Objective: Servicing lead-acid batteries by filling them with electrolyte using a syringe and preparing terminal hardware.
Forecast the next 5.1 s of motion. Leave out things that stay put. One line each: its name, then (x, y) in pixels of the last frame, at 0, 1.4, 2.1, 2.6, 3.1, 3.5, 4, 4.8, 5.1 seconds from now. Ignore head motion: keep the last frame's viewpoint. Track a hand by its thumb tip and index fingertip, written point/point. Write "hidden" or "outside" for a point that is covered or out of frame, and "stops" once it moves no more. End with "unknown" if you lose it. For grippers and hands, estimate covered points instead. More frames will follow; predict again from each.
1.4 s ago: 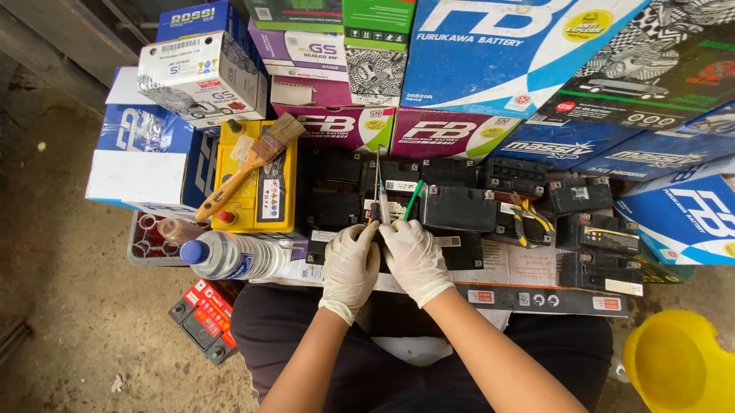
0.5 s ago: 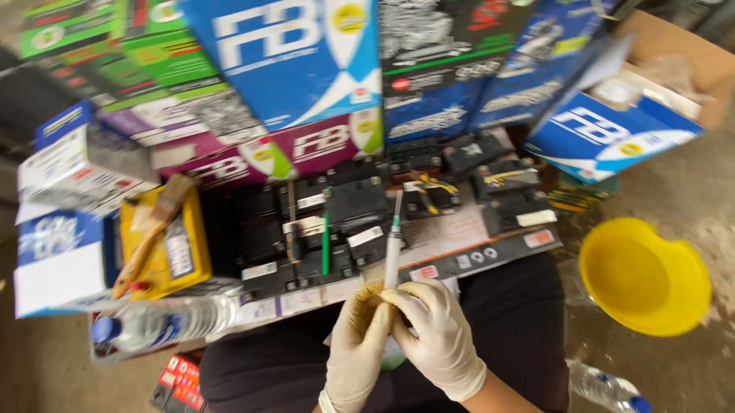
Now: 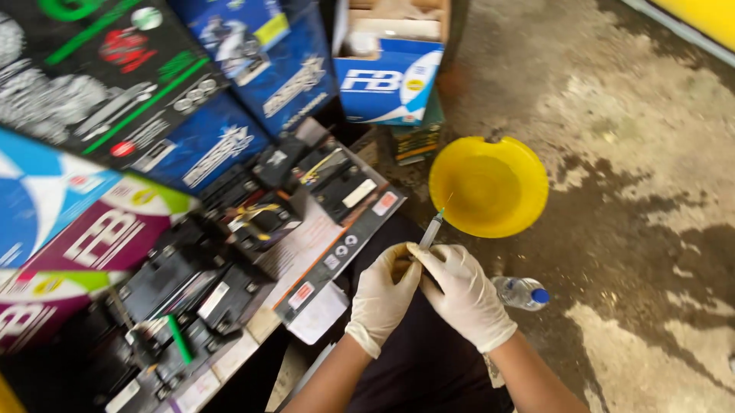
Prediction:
clear syringe with green-hub needle: (428, 236) (455, 190) (455, 189) (458, 188) (455, 190) (457, 187) stops
left hand: (419, 264)/(417, 246) (449, 206)/(435, 220) (452, 200)/(441, 215) (456, 199)/(443, 215) (449, 201)/(438, 216) (451, 201)/(441, 216) (449, 203)/(438, 218) (456, 200)/(448, 207) (456, 203)/(449, 210)
right hand: (426, 274)/(409, 241) (456, 207)/(449, 201) (459, 207)/(448, 196) (459, 210)/(452, 202) (457, 207)/(448, 200) (459, 203)/(449, 193) (452, 200)/(449, 194) (455, 222)/(451, 188) (450, 216)/(448, 192)

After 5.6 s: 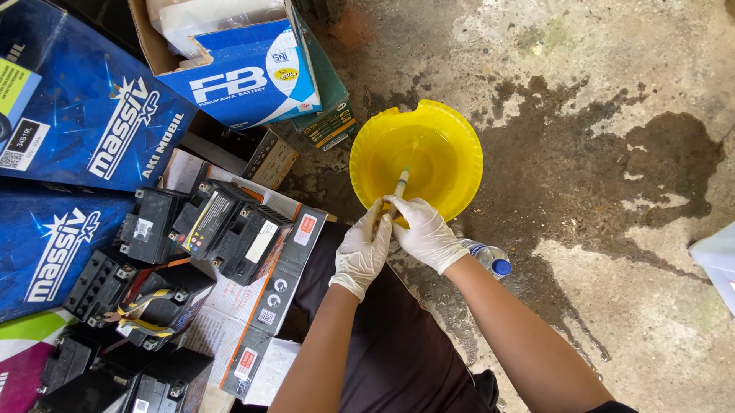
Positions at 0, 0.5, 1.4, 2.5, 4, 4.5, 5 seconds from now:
left hand: (388, 219)/(382, 200) (386, 212)/(379, 198) (396, 209)/(386, 202) (388, 209)/(382, 225) stops
right hand: (390, 222)/(386, 198) (379, 217)/(379, 202) (389, 222)/(381, 206) (395, 209)/(382, 203) stops

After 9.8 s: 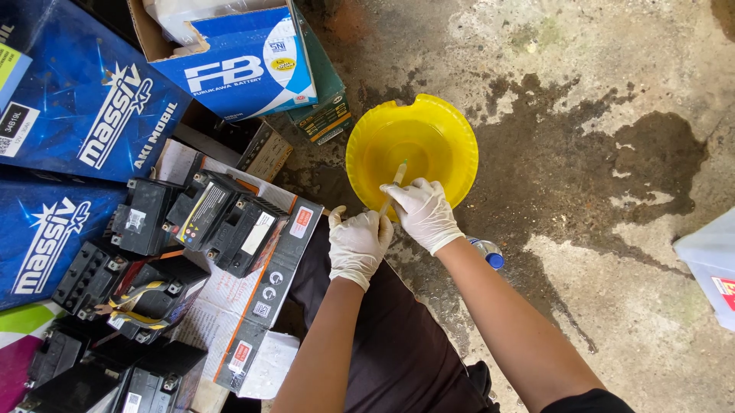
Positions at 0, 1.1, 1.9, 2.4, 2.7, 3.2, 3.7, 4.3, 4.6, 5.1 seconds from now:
clear syringe with green-hub needle: (396, 180) (396, 182) (396, 180) (401, 188) (401, 207) (392, 211) (393, 206) (395, 211) (392, 210) (387, 214)
left hand: (383, 217)/(375, 230) (384, 219)/(376, 232) (386, 220)/(376, 233) (391, 243)/(379, 239) (390, 244)/(391, 218) (386, 239)/(379, 219) (389, 235)/(382, 218) (398, 247)/(377, 204) (400, 252)/(386, 213) (390, 244)/(377, 211)
right hand: (393, 201)/(387, 192) (391, 202)/(392, 194) (395, 199)/(393, 191) (404, 210)/(393, 198) (404, 234)/(394, 222) (375, 287)/(378, 214) (378, 267)/(382, 215) (377, 248)/(379, 210) (369, 258)/(377, 216) (374, 253)/(381, 215)

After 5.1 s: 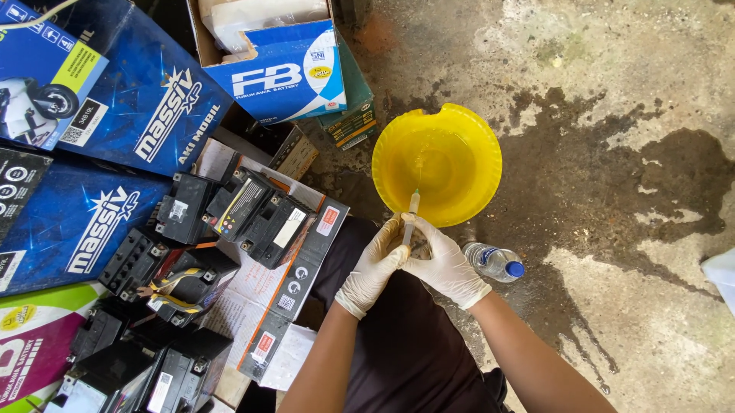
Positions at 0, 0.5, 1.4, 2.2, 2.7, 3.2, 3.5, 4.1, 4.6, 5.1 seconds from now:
clear syringe with green-hub needle: (411, 213) (410, 214) (413, 214) (414, 214) (415, 213) (416, 215) (413, 214) (414, 218) (321, 299) outside
left hand: (414, 242)/(401, 211) (421, 250)/(409, 213) (405, 223)/(407, 214) (414, 238)/(409, 216) (415, 233)/(413, 217) (410, 228)/(411, 220) (412, 237)/(405, 214) (413, 241)/(407, 219) (303, 310)/(320, 275) outside
right hand: (398, 250)/(405, 214) (394, 251)/(400, 216) (393, 254)/(401, 222) (403, 237)/(403, 221) (402, 235)/(404, 222) (403, 234)/(405, 220) (405, 235)/(404, 218) (409, 243)/(409, 225) (345, 339)/(341, 295) outside

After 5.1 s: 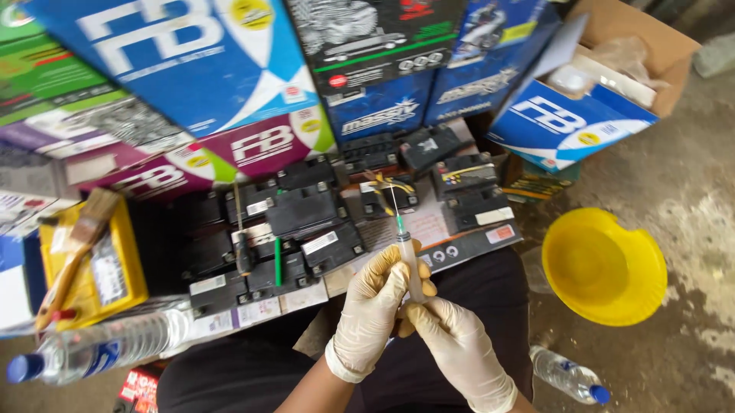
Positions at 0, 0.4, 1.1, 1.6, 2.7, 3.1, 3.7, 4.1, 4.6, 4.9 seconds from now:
clear syringe with green-hub needle: (411, 270) (345, 271) (296, 267) (273, 271) (292, 268) (299, 262) (297, 262) (293, 268) (298, 273) (290, 267)
left hand: (405, 265)/(423, 247) (334, 267)/(346, 244) (267, 246)/(298, 228) (239, 240)/(262, 230) (266, 251)/(284, 246) (276, 239)/(296, 240) (276, 240)/(298, 239) (262, 252)/(281, 244) (265, 243)/(285, 242) (264, 250)/(284, 242)
right hand: (412, 310)/(402, 326) (363, 323)/(366, 344) (321, 312)/(315, 287) (330, 331)/(314, 333) (320, 297)/(318, 293) (321, 296)/(323, 299) (320, 296)/(318, 289) (323, 293)/(322, 283) (321, 297)/(320, 285) (327, 297)/(324, 282)

